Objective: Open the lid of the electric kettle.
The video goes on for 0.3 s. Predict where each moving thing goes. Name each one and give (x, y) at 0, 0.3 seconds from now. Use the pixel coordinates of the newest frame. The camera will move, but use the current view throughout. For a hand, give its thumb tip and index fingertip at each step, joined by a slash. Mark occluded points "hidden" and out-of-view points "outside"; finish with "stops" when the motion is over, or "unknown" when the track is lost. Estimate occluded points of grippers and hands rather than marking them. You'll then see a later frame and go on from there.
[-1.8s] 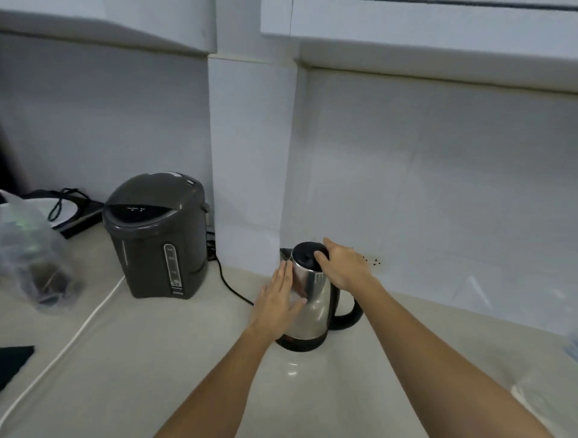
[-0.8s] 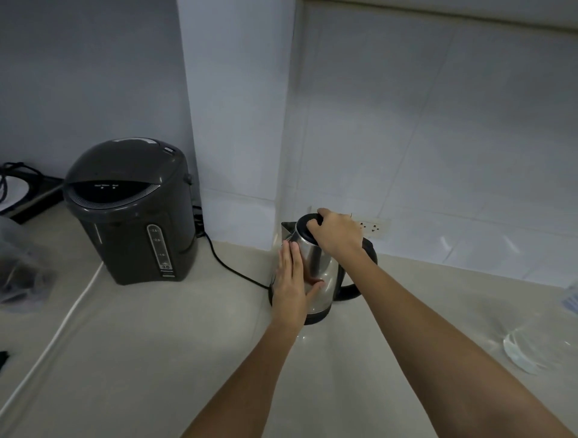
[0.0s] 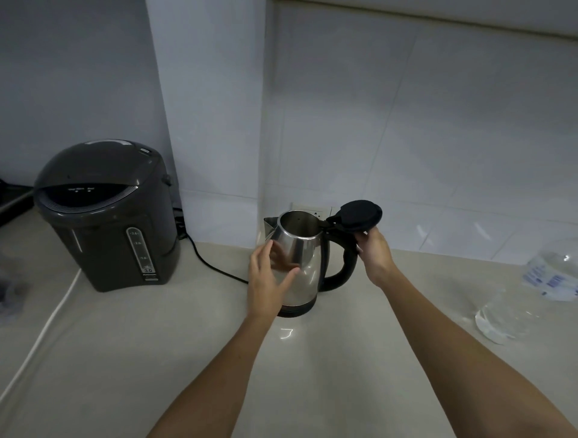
right hand: (361, 221)/(344, 219) (346, 243)/(340, 235)

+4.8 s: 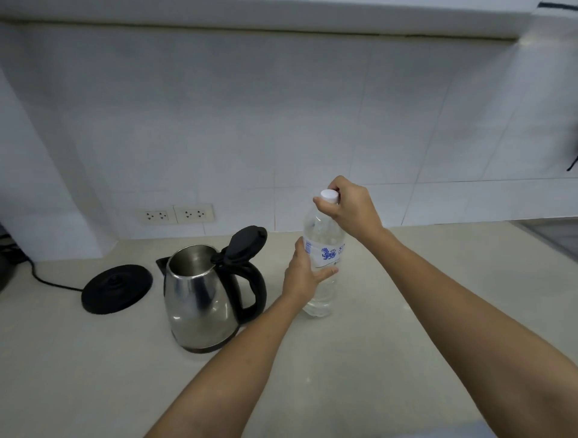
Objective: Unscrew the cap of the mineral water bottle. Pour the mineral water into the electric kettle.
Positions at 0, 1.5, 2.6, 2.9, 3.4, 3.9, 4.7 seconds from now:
clear plastic water bottle: (323, 256) (52, 371) (78, 357) (74, 356) (87, 342) (92, 287) (58, 278)
white bottle cap: (329, 195) outside (20, 265) (199, 381) (233, 402) stops
left hand: (338, 267)/(312, 240) (88, 388)/(35, 354) (91, 389)/(56, 370) (101, 394)/(49, 362) (103, 368)/(62, 348) (92, 320)/(63, 292) (49, 307)/(42, 264)
right hand: (315, 199)/(329, 198) outside/(20, 299) (19, 278)/(7, 262) (196, 394)/(199, 376) (219, 393)/(233, 366) (209, 261)/(221, 225) (213, 269)/(231, 239)

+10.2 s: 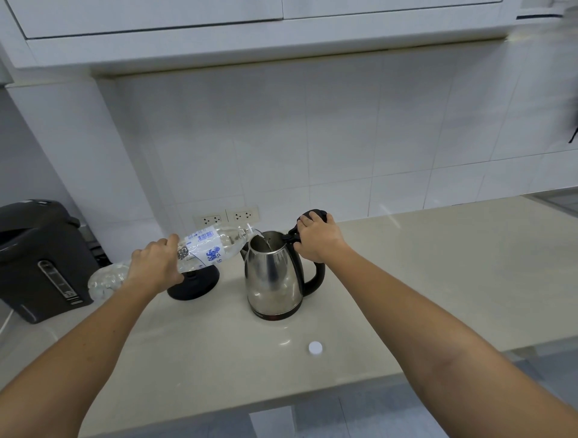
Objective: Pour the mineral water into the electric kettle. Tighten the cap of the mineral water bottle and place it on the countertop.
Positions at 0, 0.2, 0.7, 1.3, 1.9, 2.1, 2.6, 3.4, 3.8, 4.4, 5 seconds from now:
clear plastic water bottle: (174, 260) (175, 260) (192, 260) (226, 295) (231, 307) (230, 307) (231, 306) (232, 307) (233, 307) (235, 306) (326, 255)
white bottle cap: (315, 348) (315, 348) (315, 348) (315, 348) (292, 321) (251, 257) (207, 240) (206, 249) (209, 247) (210, 249) (317, 193)
left hand: (175, 276)/(172, 246) (176, 274)/(171, 244) (195, 280)/(180, 250) (242, 309)/(215, 292) (252, 327)/(215, 297) (251, 314)/(210, 282) (249, 313)/(216, 287) (249, 315)/(215, 288) (249, 314)/(215, 287) (250, 345)/(224, 321) (331, 301)/(312, 270)
right hand: (296, 239)/(302, 220) (296, 239)/(302, 220) (295, 242)/(297, 222) (297, 318)/(298, 306) (293, 324)/(290, 320) (251, 260)/(244, 255) (219, 238)/(198, 249) (206, 253)/(211, 245) (213, 247)/(210, 242) (200, 263)/(207, 256) (301, 201)/(311, 202)

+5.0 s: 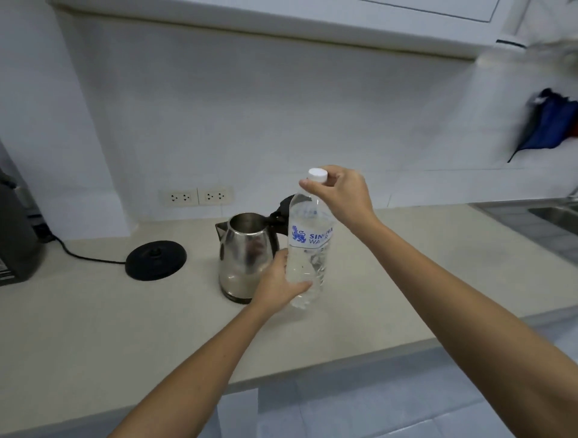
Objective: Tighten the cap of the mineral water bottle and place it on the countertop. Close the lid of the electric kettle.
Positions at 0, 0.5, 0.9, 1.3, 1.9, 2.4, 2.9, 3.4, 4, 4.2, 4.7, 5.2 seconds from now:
stainless steel electric kettle: (248, 256) (248, 256) (248, 256) (248, 256) (248, 256) (253, 255) (253, 256) (254, 255) (253, 257) (254, 256) (252, 256) (236, 240)
clear plastic water bottle: (310, 240) (362, 214) stops
white bottle cap: (317, 174) (378, 160) (373, 165) stops
left hand: (313, 284)/(296, 254) (362, 243)/(344, 223) (355, 230)/(339, 217) (358, 233)/(345, 219) (321, 247)/(319, 230) (245, 259)/(225, 234) (251, 262)/(220, 239) (250, 263)/(220, 238) (250, 264)/(221, 238) (250, 264)/(222, 238) (262, 268)/(225, 238) (252, 249)/(209, 223)
right hand: (299, 181)/(307, 184) (365, 161)/(371, 167) (362, 164)/(368, 170) (362, 170)/(369, 174) (347, 207)/(354, 196) (293, 217)/(293, 207) (247, 214)/(246, 195) (238, 211)/(254, 210) (248, 209)/(255, 217) (243, 212)/(255, 214) (288, 241)/(291, 231) (273, 221)/(277, 217)

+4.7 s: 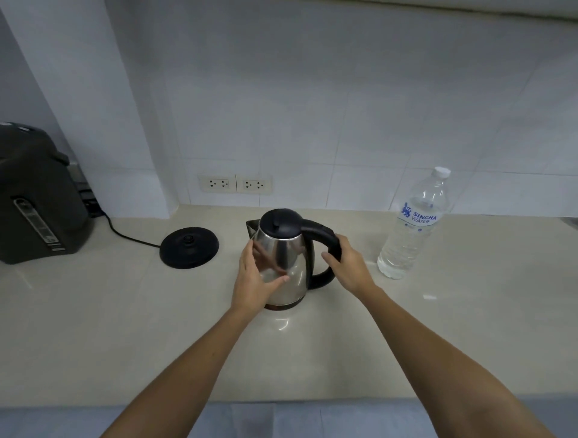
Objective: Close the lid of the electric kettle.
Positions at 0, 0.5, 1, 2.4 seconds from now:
stainless steel electric kettle: (284, 258) (268, 240) (200, 211) (187, 220)
left hand: (291, 278)/(254, 239) (282, 256)/(239, 222) (206, 221)/(171, 189) (184, 228)/(148, 194)
right hand: (325, 251)/(330, 238) (309, 226)/(315, 221) (236, 196)/(244, 193) (221, 216)/(221, 185)

